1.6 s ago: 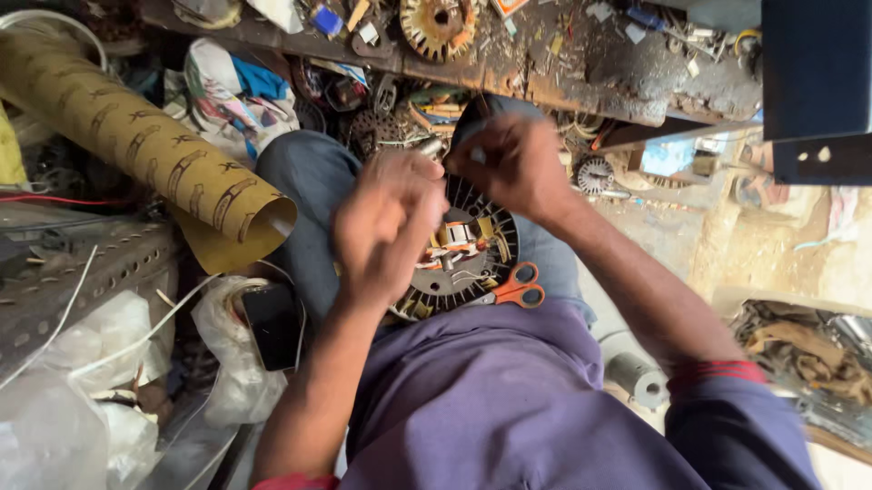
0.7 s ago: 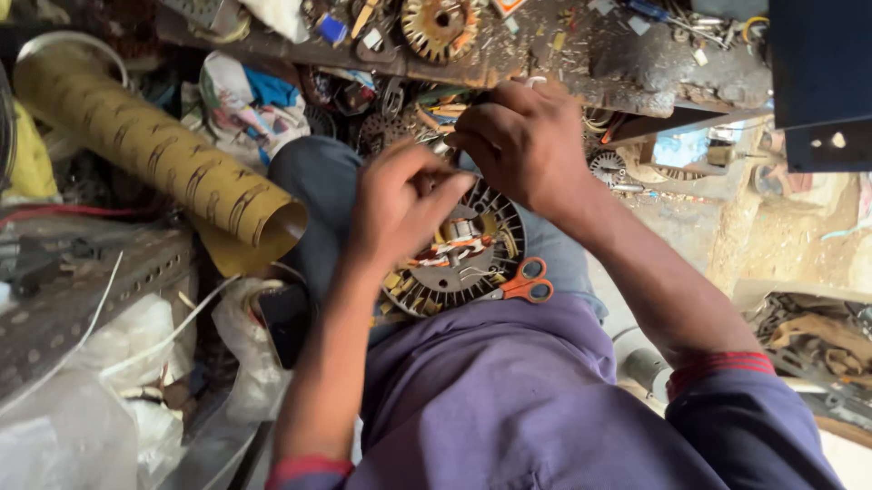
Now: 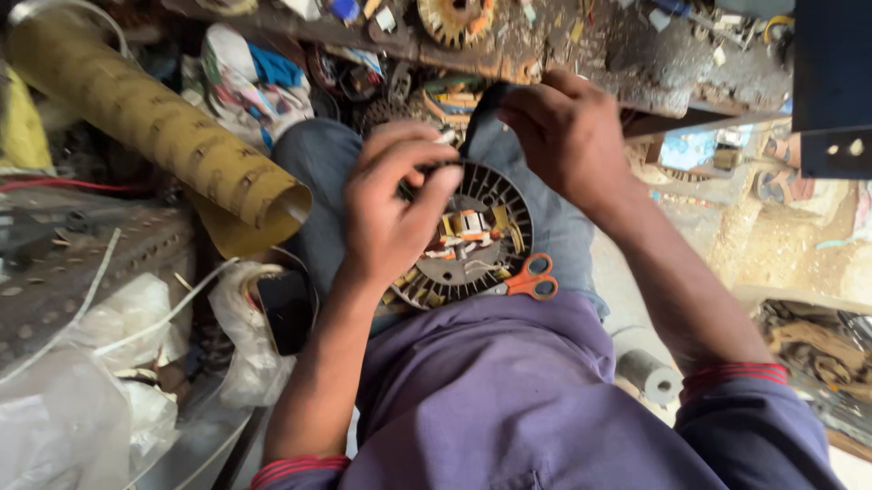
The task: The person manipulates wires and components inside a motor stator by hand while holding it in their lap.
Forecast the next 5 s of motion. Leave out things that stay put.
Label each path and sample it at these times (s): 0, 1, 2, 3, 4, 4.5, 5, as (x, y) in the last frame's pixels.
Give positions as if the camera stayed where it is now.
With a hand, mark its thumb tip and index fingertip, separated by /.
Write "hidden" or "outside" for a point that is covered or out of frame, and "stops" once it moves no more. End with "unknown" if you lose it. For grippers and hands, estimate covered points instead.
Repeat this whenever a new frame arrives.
motor stator with copper coils and shaft: (461, 229) (461, 228) (464, 227) (464, 227) (464, 227) (432, 233) (450, 226)
thin copper wire: (488, 120) (474, 154) hidden hidden hidden hidden (456, 137)
left hand: (454, 185)/(447, 169) (462, 216)/(457, 193) (540, 266)/(525, 269) (433, 245)/(421, 214) (449, 210)/(450, 188) (451, 200)/(447, 188) (475, 172)/(457, 168)
right hand: (503, 115)/(506, 108) (486, 162)/(483, 154) (753, 161)/(752, 151) (539, 81)/(544, 47) (517, 295)/(524, 284) (456, 227)/(487, 223) (469, 160)/(465, 149)

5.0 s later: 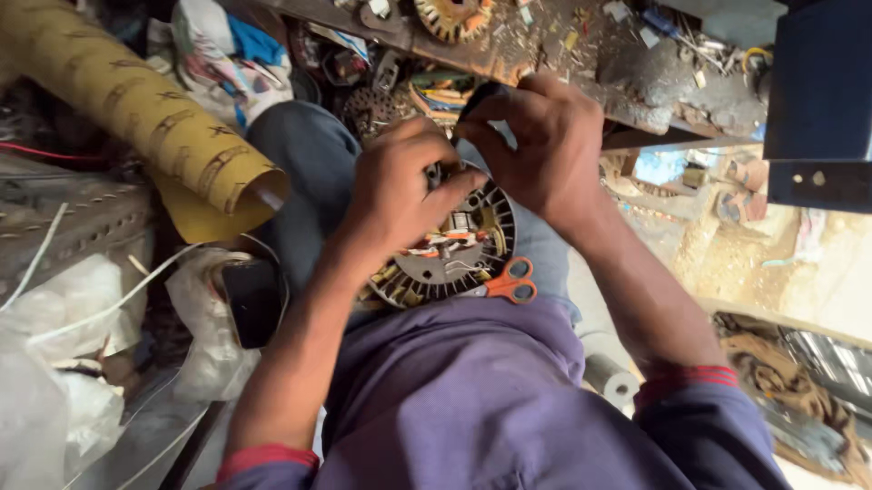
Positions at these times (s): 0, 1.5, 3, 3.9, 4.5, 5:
motor stator with copper coils and shaft: (447, 234) (465, 219) (470, 231) (452, 232) (455, 235) (472, 221)
thin copper wire: (459, 144) hidden hidden hidden (462, 152) (515, 99)
left hand: (476, 181)/(457, 176) (468, 249)/(467, 221) (472, 250)/(480, 230) (480, 183)/(462, 175) (474, 186)/(465, 174) (465, 256)/(469, 233)
right hand: (470, 169)/(467, 157) (507, 234)/(513, 228) (536, 221)/(569, 224) (496, 143)/(500, 143) (478, 157)/(480, 153) (515, 217)/(508, 208)

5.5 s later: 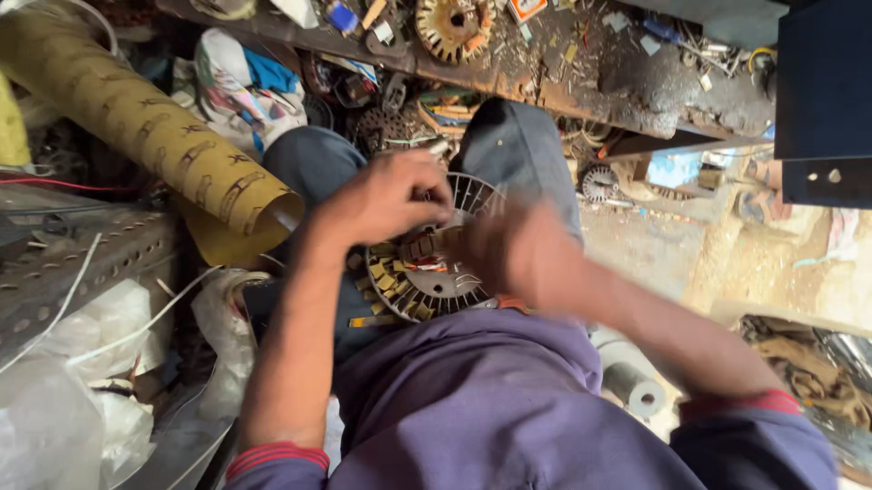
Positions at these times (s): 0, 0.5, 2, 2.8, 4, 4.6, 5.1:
motor stator with copper coils and shaft: (428, 248) (454, 245) (444, 246) (459, 243) (463, 244) (484, 242) (480, 235)
thin copper wire: (482, 135) (466, 156) (440, 155) (494, 216) (464, 178) (500, 125) (490, 194)
left hand: (446, 204)/(442, 191) (480, 190)/(465, 182) (460, 193)/(445, 187) (460, 204)/(469, 188) (454, 208)/(443, 205) (471, 239)/(468, 227) (469, 256)/(470, 239)
right hand: (459, 254)/(464, 247) (476, 160)/(473, 155) (458, 149)/(460, 150) (502, 226)/(503, 218) (473, 172)/(468, 164) (476, 169)/(476, 161) (496, 200)/(501, 185)

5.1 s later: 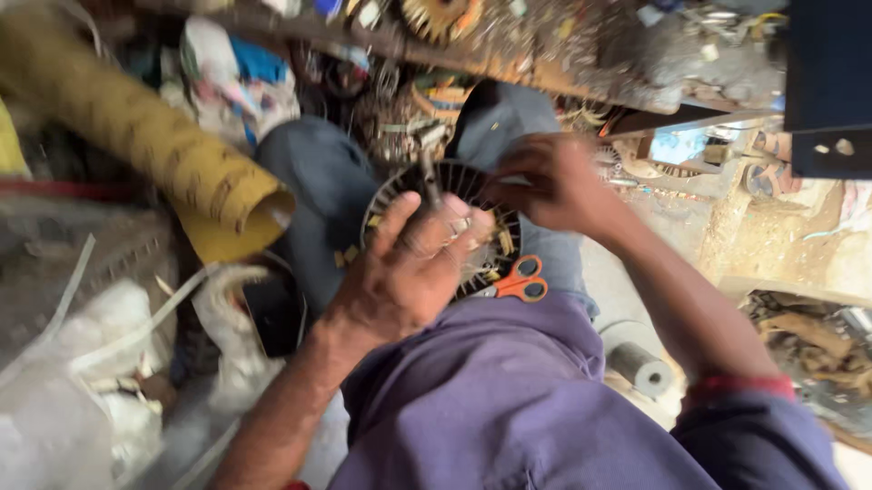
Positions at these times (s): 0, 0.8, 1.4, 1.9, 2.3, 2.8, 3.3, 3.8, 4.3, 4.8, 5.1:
motor stator with copper coils and shaft: (470, 238) (456, 256) (425, 247) (450, 241) (442, 249) (454, 246) (467, 233) (445, 233) (431, 242) (415, 254) (444, 238)
thin copper wire: (482, 191) (475, 163) (467, 139) (470, 134) hidden hidden hidden hidden hidden hidden (470, 111)
left hand: (460, 260)/(460, 243) (447, 262)/(447, 260) (426, 209)/(426, 201) (455, 278)/(450, 264) (451, 201)/(434, 195) (444, 238)/(443, 236) (463, 254)/(468, 240) (447, 255)/(446, 227) (417, 225)/(414, 205) (431, 212)/(430, 199) (454, 245)/(458, 236)
right hand: (489, 197)/(494, 181) (502, 282)/(493, 265) (472, 278)/(460, 259) (502, 243)/(493, 233) (459, 162)/(456, 158) (453, 178)/(452, 174) (485, 202)/(493, 192) (492, 267)/(489, 256) (493, 297)/(476, 287) (456, 271)/(474, 261) (470, 202)/(475, 190)

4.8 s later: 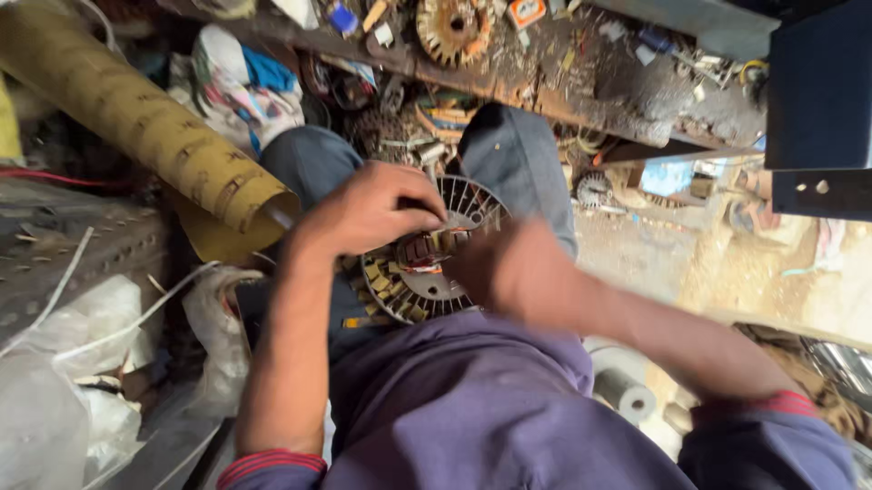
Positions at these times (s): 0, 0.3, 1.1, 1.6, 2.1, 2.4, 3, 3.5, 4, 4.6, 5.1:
motor stator with copper coils and shaft: (429, 249) (466, 235) (460, 239) (455, 224) (450, 232) (460, 232) (477, 236) (474, 228) (464, 243) stops
left hand: (451, 209)/(450, 196) (475, 243)/(481, 234) (452, 262)/(451, 251) (461, 241)/(462, 212) (431, 207)/(431, 200) (468, 211)/(465, 204) (482, 222)/(472, 213) (476, 242)/(468, 240) (468, 266)/(474, 239) (469, 266)/(468, 229) (440, 227)/(438, 208)
right hand: (467, 271)/(485, 263) (487, 205)/(493, 193) (469, 200)/(469, 193) (514, 237)/(523, 237) (503, 301)/(512, 297) (480, 146)/(482, 145) (475, 165)/(483, 161) (488, 187)/(490, 179) (518, 242)/(530, 237) (528, 258)/(548, 263) (508, 331)/(506, 317)

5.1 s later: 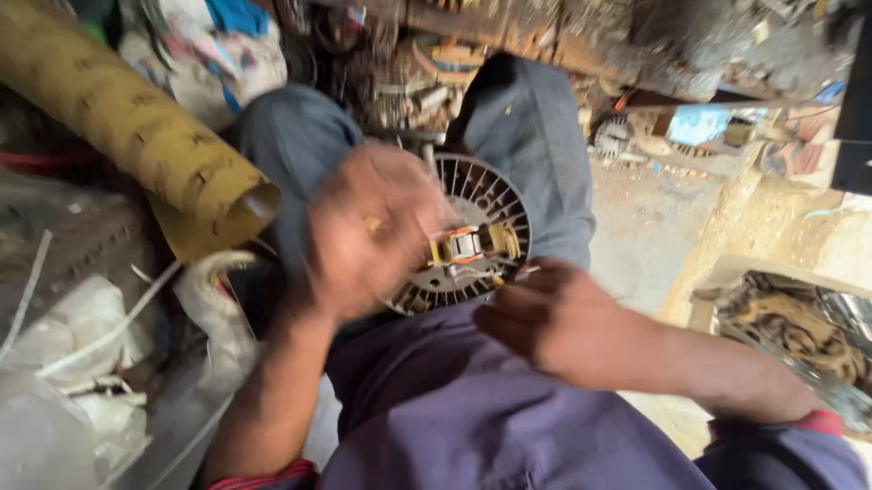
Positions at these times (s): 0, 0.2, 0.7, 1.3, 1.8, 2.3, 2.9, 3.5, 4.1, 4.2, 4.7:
motor stator with copper coils and shaft: (462, 246) (471, 248) (467, 226) (510, 245) (492, 228) (439, 195) (468, 244) (443, 232) (432, 232) (415, 222) (443, 230)
thin copper wire: hidden (489, 199) (443, 150) (382, 84) hidden hidden hidden hidden hidden hidden (464, 118)
left hand: (434, 225)/(430, 202) (475, 274)/(483, 252) (462, 264)/(482, 255) (494, 272)/(506, 244) (482, 232)/(488, 190) (400, 174)/(395, 157) (446, 254)/(443, 238) (408, 182)/(418, 171) (475, 175)/(445, 153) (448, 188)/(443, 171) (473, 177)/(453, 161)
right hand: (517, 326)/(514, 312) (506, 209)/(509, 198) (529, 282)/(535, 260) (537, 165)/(557, 126) (542, 188)/(554, 165) (502, 229)/(501, 207) (490, 236)/(451, 216) (532, 351)/(519, 333) (490, 116)/(495, 117) (458, 214)/(471, 210) (476, 152)/(472, 129)

